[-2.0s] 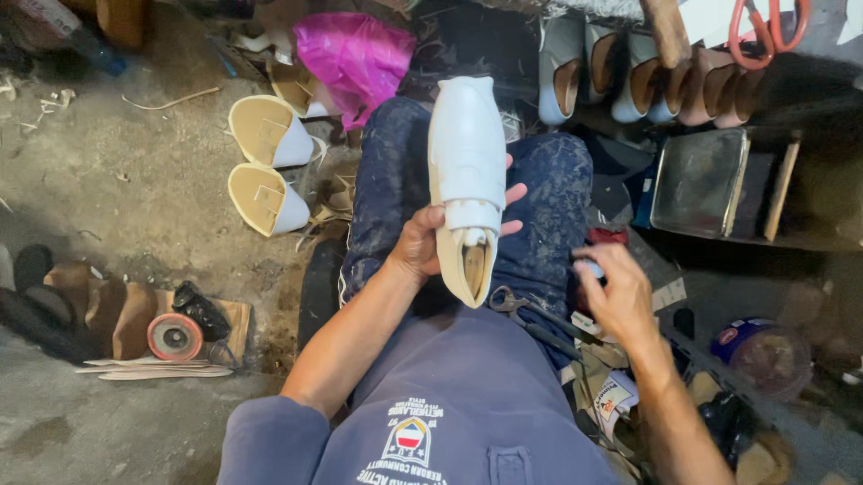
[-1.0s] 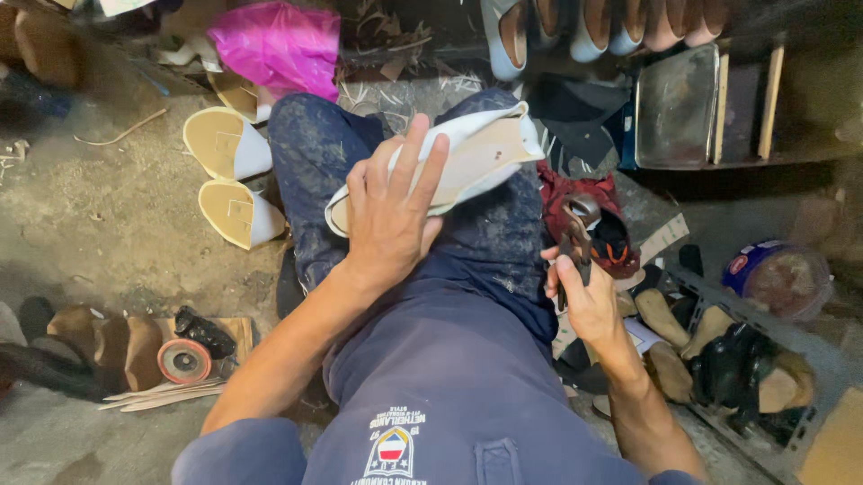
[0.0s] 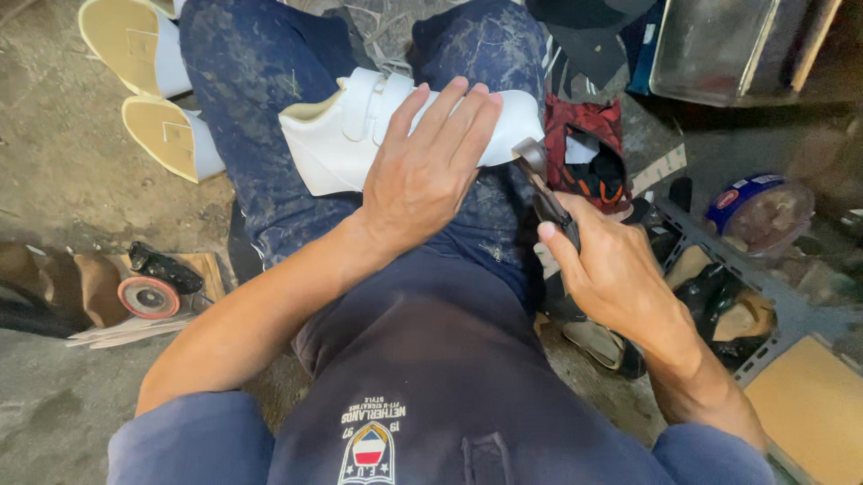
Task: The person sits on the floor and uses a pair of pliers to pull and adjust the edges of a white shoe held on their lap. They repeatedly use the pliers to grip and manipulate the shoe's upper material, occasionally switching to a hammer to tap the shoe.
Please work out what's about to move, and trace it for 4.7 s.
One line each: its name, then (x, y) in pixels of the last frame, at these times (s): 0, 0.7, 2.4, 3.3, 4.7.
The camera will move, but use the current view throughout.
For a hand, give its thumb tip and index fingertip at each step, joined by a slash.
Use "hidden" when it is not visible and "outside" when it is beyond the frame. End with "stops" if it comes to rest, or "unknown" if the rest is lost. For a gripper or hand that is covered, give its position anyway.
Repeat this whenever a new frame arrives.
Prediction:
white shoe with straps on a last: (405, 132) (417, 86) (430, 103) (457, 99) (408, 122)
metal pliers with black handles: (545, 195) (550, 148) (554, 146) (594, 178) (495, 225)
left hand: (475, 138)/(495, 99) (487, 116)/(504, 51) (503, 99)/(502, 74) (445, 130)/(458, 58) (431, 108)/(396, 10)
right hand: (550, 230)/(551, 199) (553, 189)/(553, 208) (548, 188)/(577, 121) (571, 183)/(555, 188) (495, 242)/(484, 255)

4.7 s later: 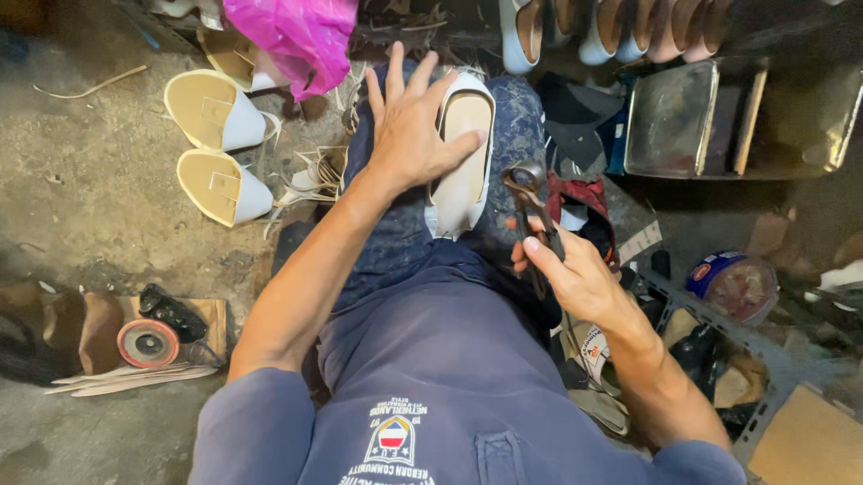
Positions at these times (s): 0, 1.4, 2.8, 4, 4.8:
white shoe with straps on a last: (460, 151) (489, 138) (456, 162) (474, 160) (476, 163)
metal pliers with black handles: (531, 222) (520, 201) (559, 207) stops
left hand: (480, 138)/(458, 75) (486, 173)/(484, 92) (405, 126)/(473, 122) (450, 178)/(483, 152) (453, 182)/(480, 154)
right hand: (529, 240)/(517, 258) (506, 210)/(501, 214) (555, 211)/(537, 207) stops

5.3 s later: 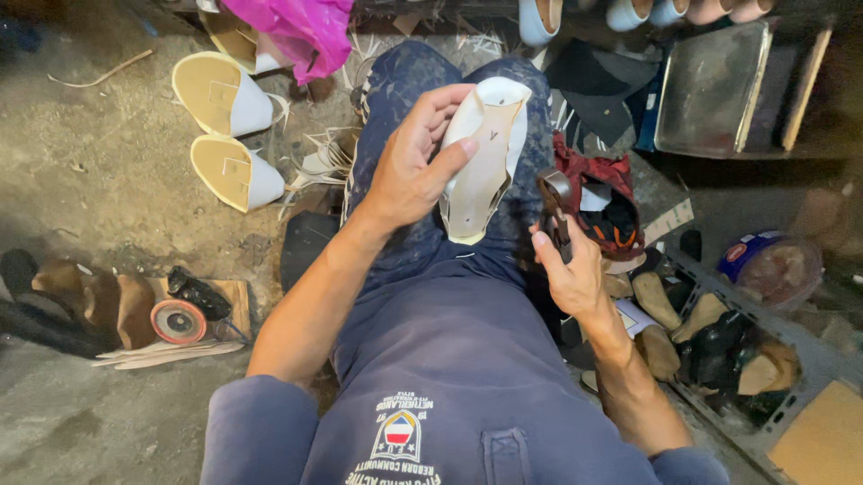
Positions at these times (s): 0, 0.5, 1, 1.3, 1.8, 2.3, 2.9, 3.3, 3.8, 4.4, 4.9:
white shoe with straps on a last: (481, 159) (448, 133) (487, 170) (462, 157) (459, 158) (471, 145) (467, 155) (472, 148) (483, 154) (469, 157) (483, 143)
metal pliers with black handles: (556, 216) (565, 207) (623, 223) (567, 227) (572, 194) (560, 179) (556, 205) (556, 191) (565, 205) (534, 260) (534, 260)
left hand: (472, 142)/(472, 91) (405, 146)/(374, 85) (516, 207)/(516, 105) (495, 187)/(528, 134) (507, 176)/(516, 122) (515, 151)/(515, 123) (533, 161)/(521, 131) (528, 146)/(526, 123) (539, 163)/(531, 136) (552, 158)/(522, 144) (508, 159)/(511, 106)
right hand: (541, 234)/(535, 231) (549, 226)/(540, 219) (604, 228)/(581, 228) (568, 251)/(564, 218) (598, 220)/(592, 186) (600, 207)/(594, 170) (568, 225)/(580, 208) (560, 204)/(560, 193) (567, 219)/(573, 211) (567, 249)/(549, 214) outside

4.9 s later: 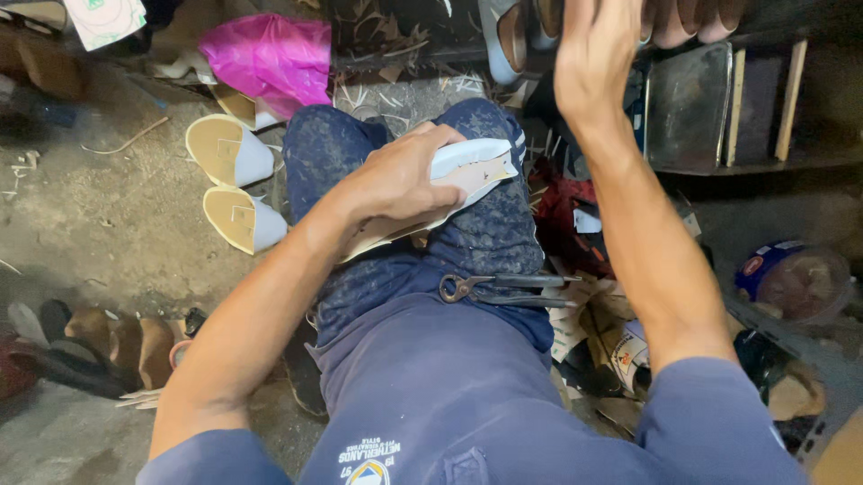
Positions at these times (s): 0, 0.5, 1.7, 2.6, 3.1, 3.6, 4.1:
white shoe with straps on a last: (438, 186) (438, 195) (433, 198) (412, 220) (417, 219) (444, 249) (427, 181)
cobbler's hammer with wooden handle: hidden (570, 195) (519, 213) (535, 248) (575, 223) (647, 221) (602, 220)
left hand: (461, 199)/(463, 150) (466, 199)/(471, 156) (459, 197)/(462, 163) (480, 220)/(453, 188) (483, 222)/(463, 181) (438, 275)/(393, 205) (417, 219)/(385, 185)
right hand: outside (540, 194)/(541, 189) (494, 218)/(505, 195) (510, 245)/(512, 226) (545, 232)/(554, 222) (613, 221)/(616, 222) (567, 229)/(578, 215)

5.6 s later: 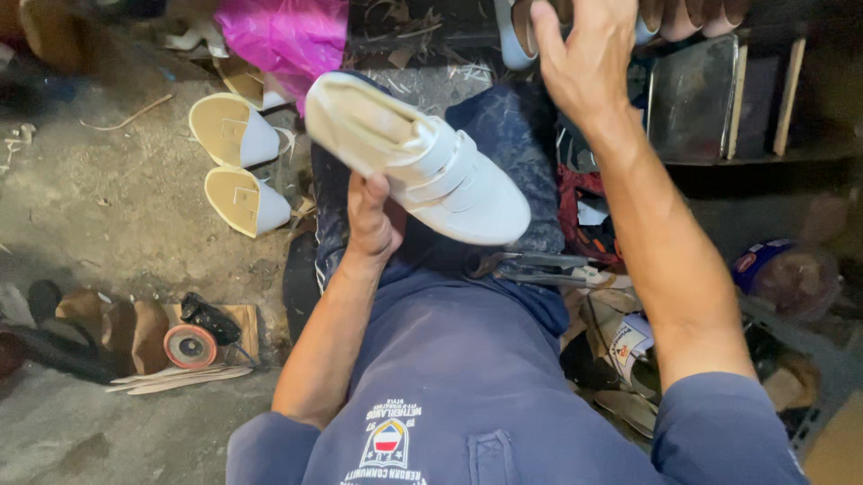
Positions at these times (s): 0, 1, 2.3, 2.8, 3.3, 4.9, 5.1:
white shoe with straps on a last: (418, 159) (439, 165) (439, 164) (456, 167) (460, 150) (459, 162) (447, 167)
left hand: (375, 174)/(397, 131) (385, 147)/(452, 136) (391, 144)/(455, 136) (442, 209)/(452, 166) (465, 191)/(431, 130) (475, 267)/(476, 253) (443, 225)/(447, 206)
right hand: (527, 29)/(539, 2) (529, 85)/(530, 80) (532, 79)/(533, 74) unknown

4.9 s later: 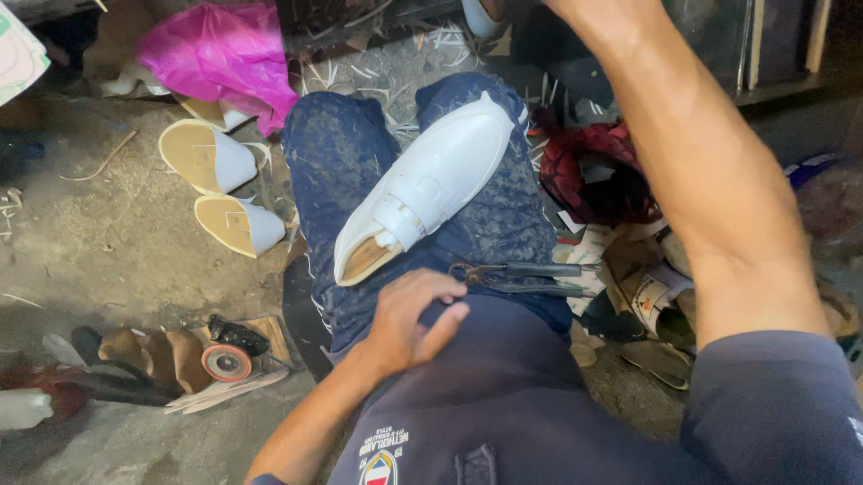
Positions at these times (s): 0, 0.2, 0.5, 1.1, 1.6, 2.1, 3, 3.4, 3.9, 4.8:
white shoe with straps on a last: (425, 189) (412, 197) (389, 245) (421, 193) (420, 204) (397, 228) (370, 264) (445, 268) (405, 275) (369, 230)
metal pliers with black handles: (515, 278) (515, 278) (515, 278) (515, 278) (515, 278) (502, 290) (460, 288) (565, 310) (473, 359) (417, 318)
left hand: (460, 301)/(458, 286) (422, 254)/(425, 227) (339, 257)/(382, 191) (387, 172)/(416, 164) (387, 180)/(424, 173) (412, 222)/(374, 170) (349, 314)/(369, 242) (483, 317)/(491, 263) (406, 331)/(403, 257) (378, 254)/(346, 214)

